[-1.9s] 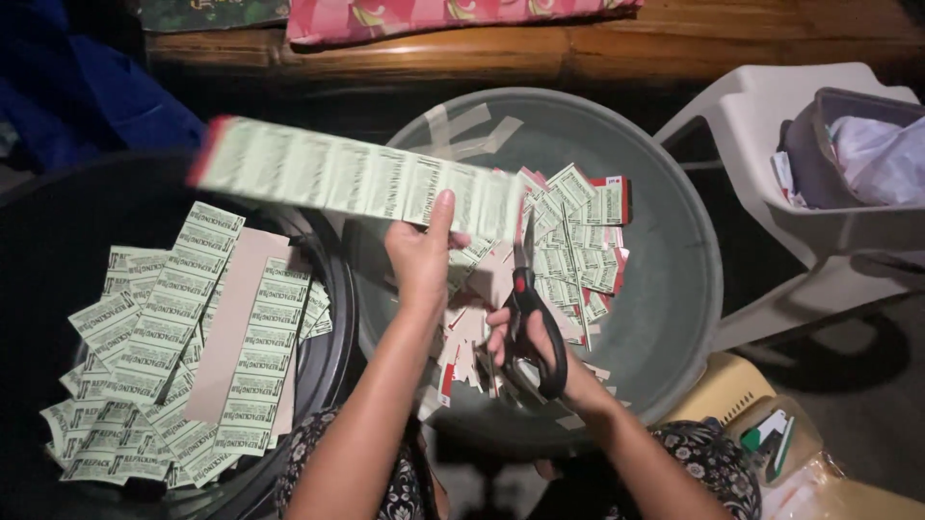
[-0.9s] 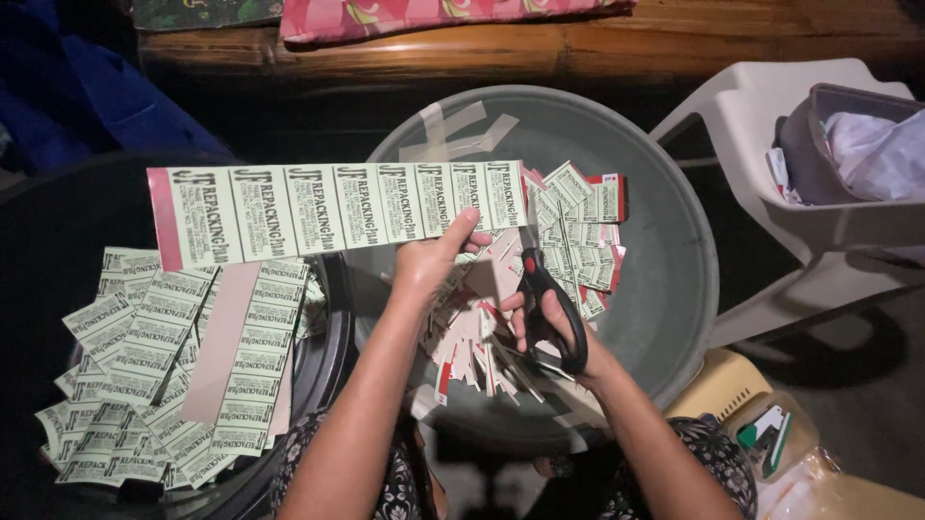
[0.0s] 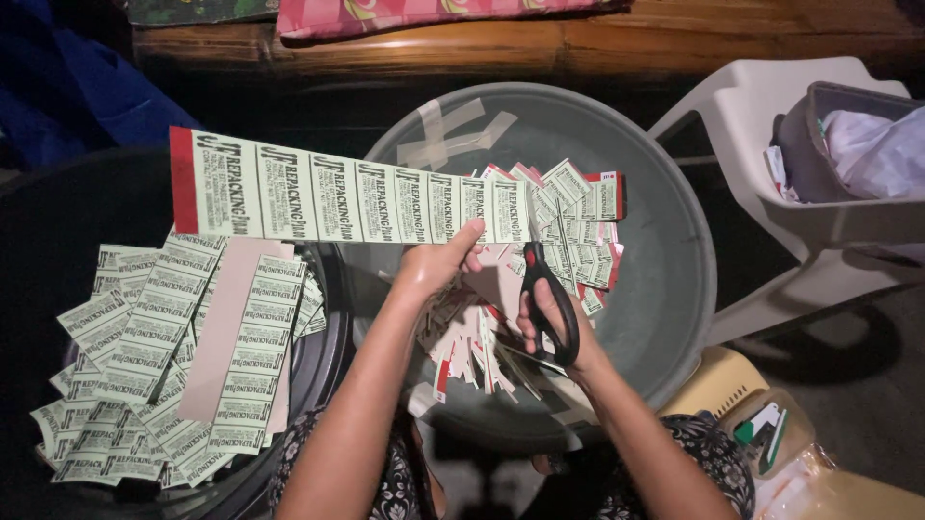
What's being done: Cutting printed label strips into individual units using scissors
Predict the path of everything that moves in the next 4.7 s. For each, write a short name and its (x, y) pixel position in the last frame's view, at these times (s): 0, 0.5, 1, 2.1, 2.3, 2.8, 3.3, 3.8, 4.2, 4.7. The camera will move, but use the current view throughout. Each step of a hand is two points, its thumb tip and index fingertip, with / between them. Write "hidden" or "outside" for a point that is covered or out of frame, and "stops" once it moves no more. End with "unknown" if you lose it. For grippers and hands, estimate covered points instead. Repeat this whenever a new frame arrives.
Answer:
black scissors with red pivot: (535, 272) (544, 270) (528, 277) (548, 270) (570, 258) (733, 218) (609, 272) (514, 293) (523, 289) (533, 282)
green printed label strip: (361, 199) (372, 199) (350, 201) (381, 196) (396, 191) (606, 308) (462, 258) (324, 203) (344, 201) (384, 202)
left hand: (480, 227)/(479, 264) (484, 235)/(483, 265) (469, 223)/(473, 256) (489, 240)/(487, 267) (495, 261)/(485, 282) (545, 376)/(551, 369) (566, 289)/(561, 266) (454, 208)/(451, 239) (468, 224)/(458, 253) (483, 241)/(473, 264)
right hand: (537, 279)/(515, 314) (541, 272)/(520, 307) (539, 285)/(497, 308) (545, 269)/(521, 305) (551, 261)/(546, 293) (668, 243)/(676, 233) (568, 274)/(552, 286) (525, 310)/(490, 319) (527, 301)/(500, 328) (537, 289)/(511, 326)

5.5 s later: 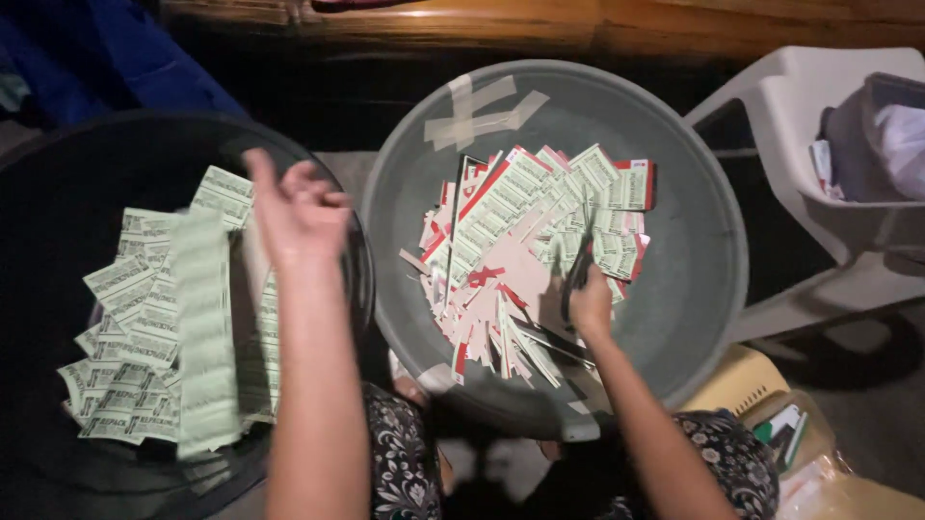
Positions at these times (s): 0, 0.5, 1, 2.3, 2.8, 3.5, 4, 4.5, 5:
black scissors with red pivot: (582, 260) (560, 278) (690, 228) (552, 272) (551, 274) (560, 269) (579, 263) (584, 258) (522, 300)
green printed label strip: (523, 277) (523, 277) (582, 264) (381, 171) (388, 174) (411, 167) (440, 169) (540, 125) (457, 105)
left hand: (264, 153)/(295, 165) (438, 169)/(423, 152) (524, 271)/(539, 233) (489, 194)/(496, 238) (493, 198)/(499, 240) (507, 209)/(504, 251) (522, 222)/(513, 260) (517, 216)/(509, 207) (448, 165)/(438, 172)
right hand: (559, 283)/(577, 282) (560, 307)/(565, 295) (614, 273)/(625, 263) (564, 285)/(524, 299) (555, 283)/(530, 315) (568, 273)/(527, 300) (584, 258)/(546, 293) (542, 282)/(539, 289) (528, 316)/(494, 323)

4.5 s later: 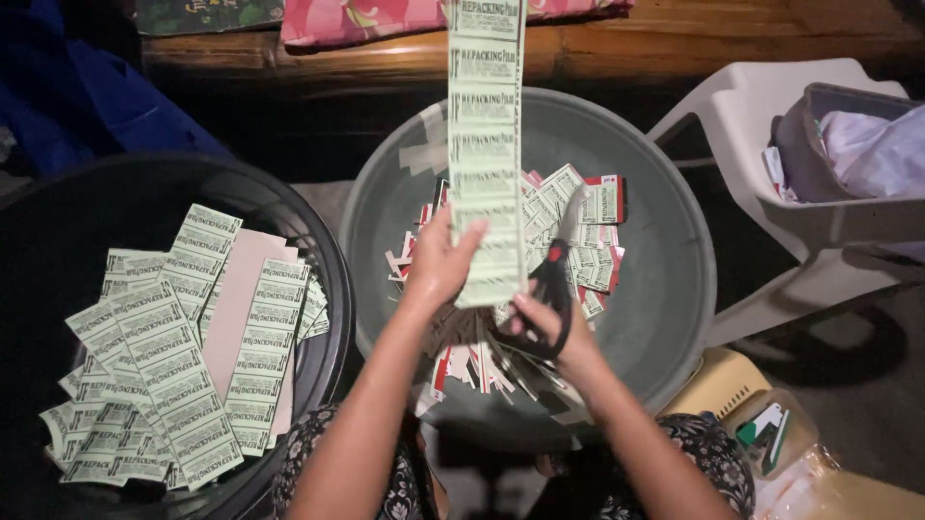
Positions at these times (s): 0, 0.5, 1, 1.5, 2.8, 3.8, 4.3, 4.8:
black scissors with red pivot: (552, 267) (495, 311) (497, 307) (514, 298) (514, 312) (522, 296) (540, 283) (517, 299)
green printed label strip: (487, 144) (416, 130) (433, 133) (465, 147) (445, 219) (477, 236) (501, 259) (477, 297)
left hand: (483, 230)/(477, 222) (414, 186)/(406, 193) (429, 189)/(423, 203) (460, 203)/(451, 213) (445, 194)/(433, 207) (478, 216)/(466, 220) (500, 234)/(484, 240) (466, 217)/(454, 221)
right hand: (513, 293)/(512, 299) (500, 325)/(471, 335) (505, 319)/(484, 346) (522, 302)/(501, 344) (512, 309)/(501, 355) (514, 296)/(489, 304) (529, 261)/(491, 268) (500, 282)/(484, 282)

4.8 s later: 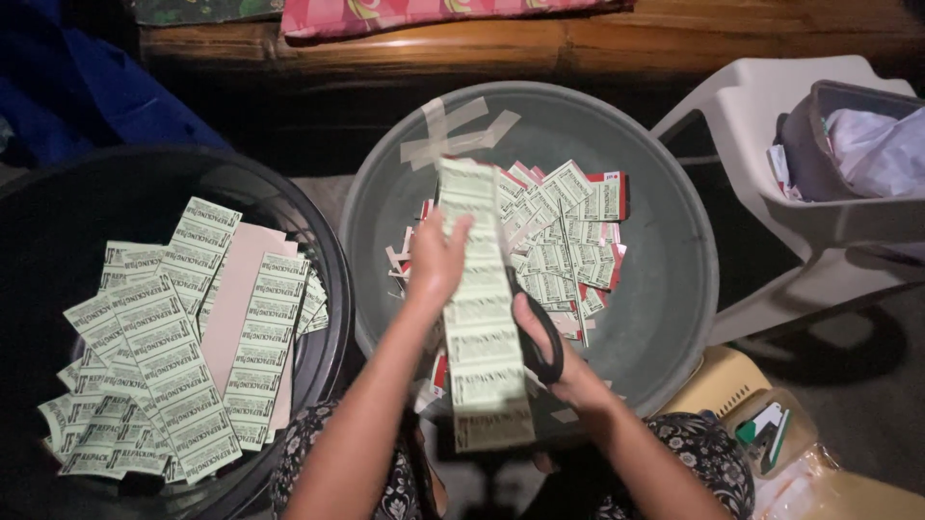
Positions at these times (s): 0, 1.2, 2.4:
black scissors with red pivot: (520, 296) (549, 271) (513, 289)
green printed label strip: (478, 293) (513, 319) (316, 201)
left hand: (469, 212)/(457, 217) (513, 245)/(498, 241) (459, 200)/(451, 243)
right hand: (504, 280)/(487, 279) (542, 253)/(503, 264) (528, 295)/(485, 310)

